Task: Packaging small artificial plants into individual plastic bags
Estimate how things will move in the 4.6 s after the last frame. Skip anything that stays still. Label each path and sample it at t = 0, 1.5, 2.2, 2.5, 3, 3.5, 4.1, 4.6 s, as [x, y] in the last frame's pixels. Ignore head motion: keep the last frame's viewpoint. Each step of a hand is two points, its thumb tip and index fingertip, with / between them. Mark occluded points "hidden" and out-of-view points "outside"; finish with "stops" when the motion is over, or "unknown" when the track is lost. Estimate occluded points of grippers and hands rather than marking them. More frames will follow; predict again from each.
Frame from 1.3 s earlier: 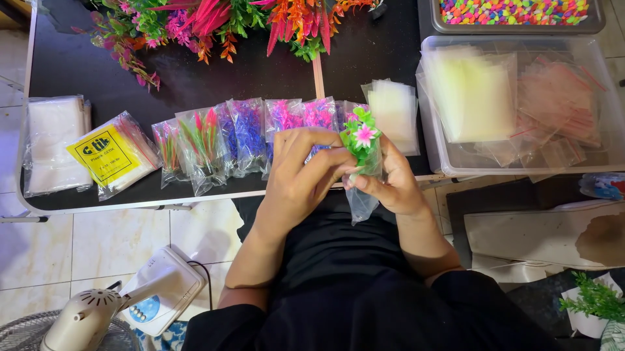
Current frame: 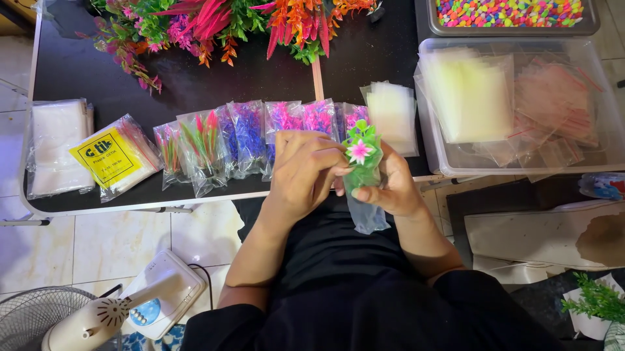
green artificial plant with pink flower: [362, 156] [378, 162] [369, 152] [371, 151] [361, 151] [352, 143] [352, 140] [357, 142]
clear plastic bag: [366, 199] [363, 199] [364, 197] [371, 196] [352, 193] [357, 192] [355, 183] [356, 185]
left hand: [348, 169]/[347, 164] [354, 182]/[360, 154] [354, 159]/[342, 147] [356, 163]/[351, 152] [347, 168]/[342, 160] [347, 167]/[345, 161] [353, 158]/[337, 160] [352, 159]/[353, 156]
right hand: [350, 199]/[348, 159] [384, 175]/[349, 152] [380, 158]/[351, 152] [384, 152]/[353, 149] [335, 208]/[335, 166] [346, 178]/[342, 145] [342, 181]/[351, 152] [356, 174]/[346, 140]

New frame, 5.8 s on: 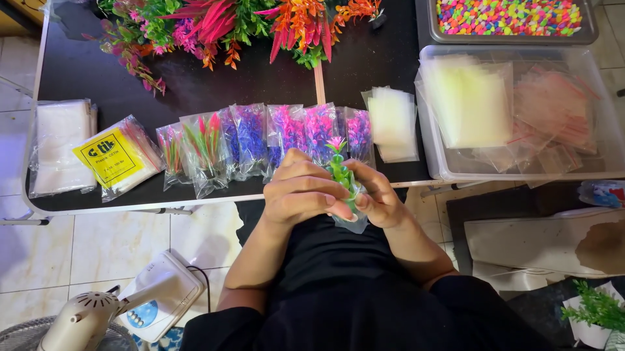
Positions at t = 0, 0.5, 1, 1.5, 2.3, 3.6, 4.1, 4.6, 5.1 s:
green artificial plant with pink flower: [343, 177] [346, 178] [363, 180] [364, 185] [354, 184] [355, 162] [353, 162] [357, 164] [354, 170]
clear plastic bag: [351, 207] [353, 204] [362, 205] [363, 208] [358, 202] [360, 182] stops
left hand: [354, 213]/[338, 203] [357, 212]/[346, 197] [347, 179]/[352, 168] [349, 188]/[350, 186] [342, 201]/[340, 173] [354, 177]/[341, 161] [362, 174]/[349, 160] [365, 177]/[360, 171] [362, 179]/[347, 160]
right hand: [359, 200]/[339, 176] [345, 230]/[330, 187] [376, 200]/[343, 175] [382, 198]/[341, 185] [370, 227]/[335, 197] [352, 191]/[346, 163] [346, 184]/[351, 158] [341, 180]/[345, 156] [343, 198]/[340, 145]

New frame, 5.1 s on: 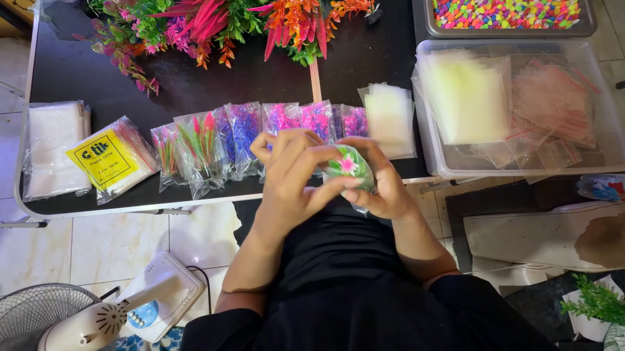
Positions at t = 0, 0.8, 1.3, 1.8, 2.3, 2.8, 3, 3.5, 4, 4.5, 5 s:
green artificial plant with pink flower: [349, 169] [353, 168] [355, 173] [350, 176] [338, 170] [337, 172] [328, 165] [331, 155] [321, 145] [315, 141] [313, 143]
clear plastic bag: [352, 177] [357, 181] [362, 183] [353, 180] [338, 164] [337, 161] [327, 149] [328, 134] [314, 119] [307, 115] [306, 120]
left hand: [357, 178]/[341, 158] [346, 184]/[333, 165] [334, 168]/[337, 159] [332, 165]/[324, 160] [327, 151]/[314, 139] [323, 140]/[313, 134] [311, 123]/[302, 122] [309, 109]/[302, 108] [275, 86]/[270, 90] [256, 78]/[252, 77] [247, 81]/[247, 77]
right hand: [339, 196]/[336, 143] [358, 198]/[340, 164] [353, 201]/[346, 163] [347, 213]/[335, 165] [333, 198]/[322, 162] [336, 204]/[328, 165] [338, 213]/[328, 160] [326, 208]/[322, 148] [320, 201]/[322, 154] [325, 199]/[325, 159] [345, 174]/[345, 180]

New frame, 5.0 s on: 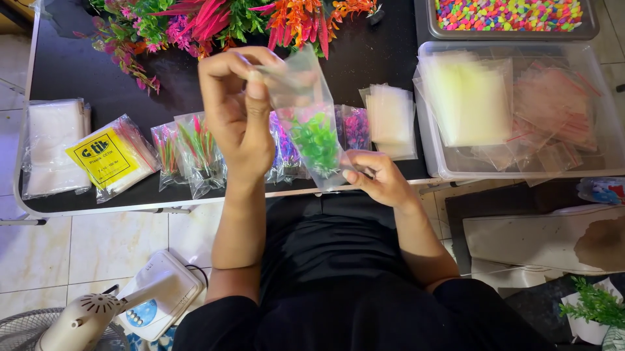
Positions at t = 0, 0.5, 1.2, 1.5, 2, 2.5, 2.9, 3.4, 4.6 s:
green artificial plant with pink flower: [315, 142] [321, 151] [332, 159] [339, 162] [343, 159] [339, 156] [344, 156] [343, 160] [346, 150]
clear plastic bag: [309, 119] [334, 134] [337, 138] [343, 142] [347, 127] [348, 127] [353, 125] [354, 133] [345, 107]
left hand: [252, 79]/[251, 75] [324, 103]/[316, 99] [342, 109]/[304, 62] [337, 111]/[306, 68] [351, 130]/[327, 67] [349, 131]/[340, 109] [347, 135]/[342, 125] [346, 133]/[342, 124] [344, 123]/[339, 110]
right hand: [347, 174]/[346, 180] [321, 184]/[327, 122] [327, 172]/[332, 135] [330, 172]/[336, 129] [337, 168]/[339, 133] [353, 141]/[355, 140] [355, 146]/[355, 130] [362, 140]/[357, 140] [338, 174]/[339, 151]

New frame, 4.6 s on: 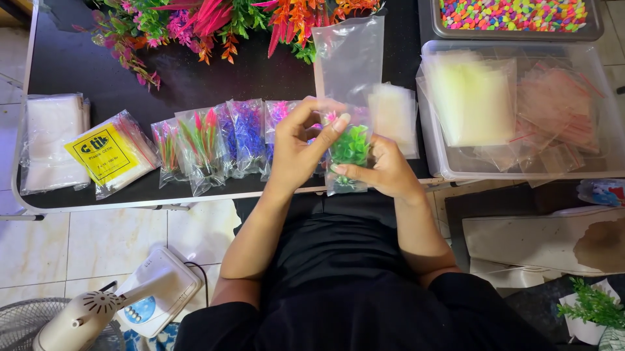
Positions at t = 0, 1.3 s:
clear plastic bag: [349, 105] [338, 113]
right hand: [340, 172]/[341, 150] [334, 197]/[334, 157]

